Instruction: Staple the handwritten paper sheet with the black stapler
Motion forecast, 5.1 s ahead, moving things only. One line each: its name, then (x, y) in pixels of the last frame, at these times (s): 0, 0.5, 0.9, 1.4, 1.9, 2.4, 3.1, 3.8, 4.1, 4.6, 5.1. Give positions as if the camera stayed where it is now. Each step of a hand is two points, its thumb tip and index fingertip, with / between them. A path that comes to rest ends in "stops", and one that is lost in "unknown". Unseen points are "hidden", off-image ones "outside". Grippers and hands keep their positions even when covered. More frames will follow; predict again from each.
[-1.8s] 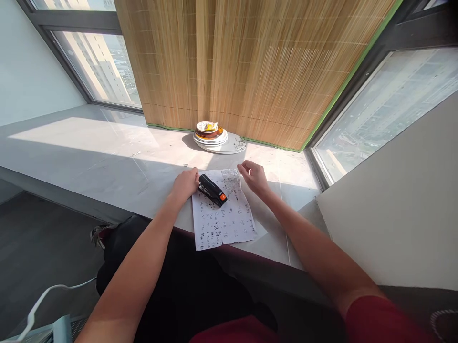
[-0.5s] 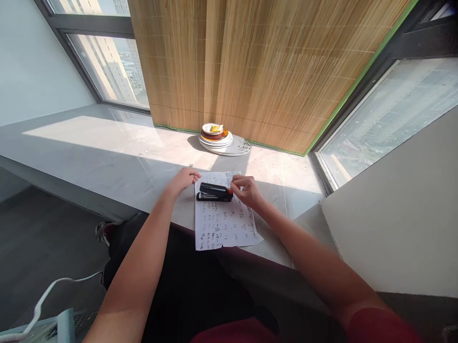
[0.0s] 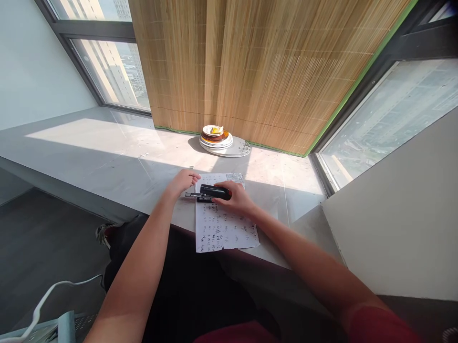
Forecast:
black stapler: (214, 193) (224, 179) (228, 178) (225, 175) (221, 201) (219, 202) (218, 202) (222, 201) (222, 201) (222, 201) (224, 185)
left hand: (193, 182)/(200, 180) (202, 171)/(210, 171) (203, 171)/(210, 170) (201, 172)/(209, 168) (205, 169)/(207, 168) (217, 179)/(219, 173) (216, 177)/(216, 171) (194, 172)/(200, 169) (189, 174)/(195, 168) (190, 170)/(192, 172) (201, 163)/(197, 163)
right hand: (214, 198)/(213, 188) (230, 187)/(219, 182) (228, 188)/(220, 183) (229, 184)/(221, 179) (218, 207)/(218, 199) (215, 195)/(208, 186) (218, 189)/(210, 182) (250, 175)/(245, 172) (249, 175)/(245, 173) (231, 185)/(223, 184) (224, 188)/(225, 181)

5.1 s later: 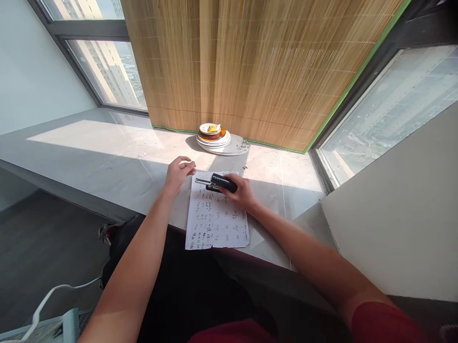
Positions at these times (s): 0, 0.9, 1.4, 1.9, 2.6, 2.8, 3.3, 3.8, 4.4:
black stapler: (223, 184) (224, 182) (224, 184) (224, 184) (227, 181) (228, 180) stops
strip of staples: (190, 165) (203, 175) (204, 182) (206, 181) (208, 178) (208, 178) (209, 179) (213, 174) (209, 173)
left hand: (197, 162)/(193, 162) (210, 176)/(207, 174) (214, 189)/(211, 185) (215, 190)/(211, 186) (216, 184)/(213, 177) (216, 184)/(212, 179) (215, 182)/(214, 179) (214, 177)/(215, 174) (214, 176)/(212, 174)

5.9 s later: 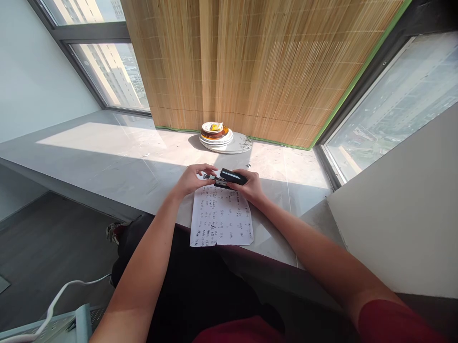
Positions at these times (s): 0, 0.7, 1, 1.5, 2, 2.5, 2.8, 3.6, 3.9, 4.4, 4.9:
black stapler: (232, 178) (231, 179) (232, 178) (235, 178) (235, 178) (233, 178) (233, 178) (237, 179) (229, 183) (216, 188) (225, 184)
handwritten paper sheet: (221, 210) (221, 210) (221, 210) (221, 210) (221, 210) (221, 210) (221, 210) (221, 210) (221, 210) (227, 210) (232, 210)
left hand: (218, 182)/(218, 170) (218, 182)/(216, 174) (216, 181)/(214, 172) (212, 178)/(212, 173) (216, 179)/(216, 175) (216, 180)/(216, 176) (216, 181)/(217, 176) (214, 181)/(213, 178) (219, 185)/(216, 179) (204, 167)/(202, 166) (216, 186)/(218, 180)
right hand: (228, 183)/(229, 176) (229, 184)/(228, 176) (229, 183)/(230, 175) (230, 181)/(232, 175) (229, 182)/(231, 176) (229, 183)/(230, 175) (229, 183)/(230, 175) (231, 185)/(232, 178) (224, 188)/(224, 180) (222, 196)/(223, 186) (229, 190)/(231, 182)

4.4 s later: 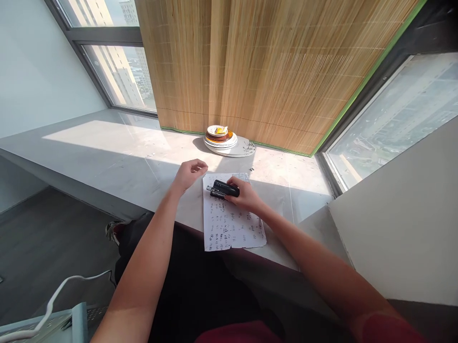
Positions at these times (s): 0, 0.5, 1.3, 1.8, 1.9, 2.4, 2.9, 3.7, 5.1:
black stapler: (225, 190) (235, 186) (243, 189) (231, 197) (231, 197) (231, 197) (231, 197) (226, 183) (228, 187)
handwritten paper sheet: (231, 212) (236, 212) (249, 215) (253, 219) (241, 219) (209, 213) (235, 210) (232, 207) (228, 209)
left hand: (210, 169)/(208, 168) (220, 188)/(223, 182) (211, 173)/(211, 172) (203, 167)/(203, 166) (199, 164)/(199, 163) (185, 160)/(185, 159) (209, 180)/(214, 177) (206, 183)/(212, 177) (205, 182)/(208, 177)
right hand: (226, 198)/(227, 188) (233, 192)/(236, 184) (239, 196)/(248, 190) (239, 180)/(239, 172) (228, 179)/(229, 170) (204, 175)/(205, 164) (229, 174)/(232, 166) (232, 193)/(232, 184) (227, 195)/(225, 180)

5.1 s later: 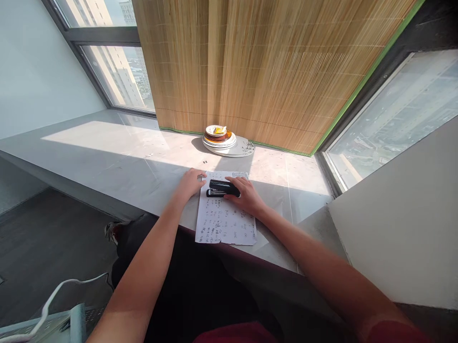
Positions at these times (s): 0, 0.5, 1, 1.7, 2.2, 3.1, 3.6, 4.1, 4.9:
black stapler: (224, 189) (224, 190) (225, 190) (225, 190) (226, 191) (231, 183) (226, 189) (233, 181) (226, 192)
left hand: (204, 182)/(207, 178) (203, 181)/(207, 178) (203, 182)/(207, 178) (202, 182)/(206, 178) (203, 182)/(206, 178) (202, 168)/(206, 170) (215, 174)/(220, 172) (206, 171)/(209, 169) (219, 176)/(220, 168)
right hand: (225, 195)/(223, 181) (234, 183)/(235, 188) (244, 180)/(246, 194) (244, 181)/(248, 193) (244, 181)/(249, 193) (235, 187)/(231, 182) (231, 197)/(223, 198) (242, 185)/(236, 182) (224, 195)/(219, 180)

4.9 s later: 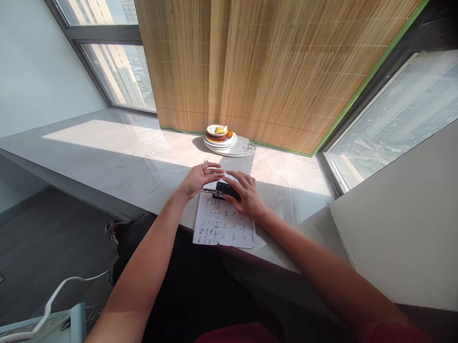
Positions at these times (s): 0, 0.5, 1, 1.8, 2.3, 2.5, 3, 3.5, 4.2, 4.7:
left hand: (221, 176)/(221, 167) (224, 182)/(226, 174) (206, 168)/(209, 166) (201, 172)/(211, 163) (198, 171)/(205, 172) (198, 171)/(205, 168) (199, 171)/(205, 170) (203, 166)/(207, 167) (218, 174)/(219, 173) (225, 186)/(227, 184)
right hand: (225, 195)/(221, 179) (228, 194)/(216, 184) (259, 177)/(257, 173) (257, 181)/(251, 174) (257, 180)/(255, 175) (258, 179)/(256, 178) (258, 179)/(256, 177) (258, 179)/(257, 178) (232, 191)/(229, 182) (234, 190)/(231, 181)

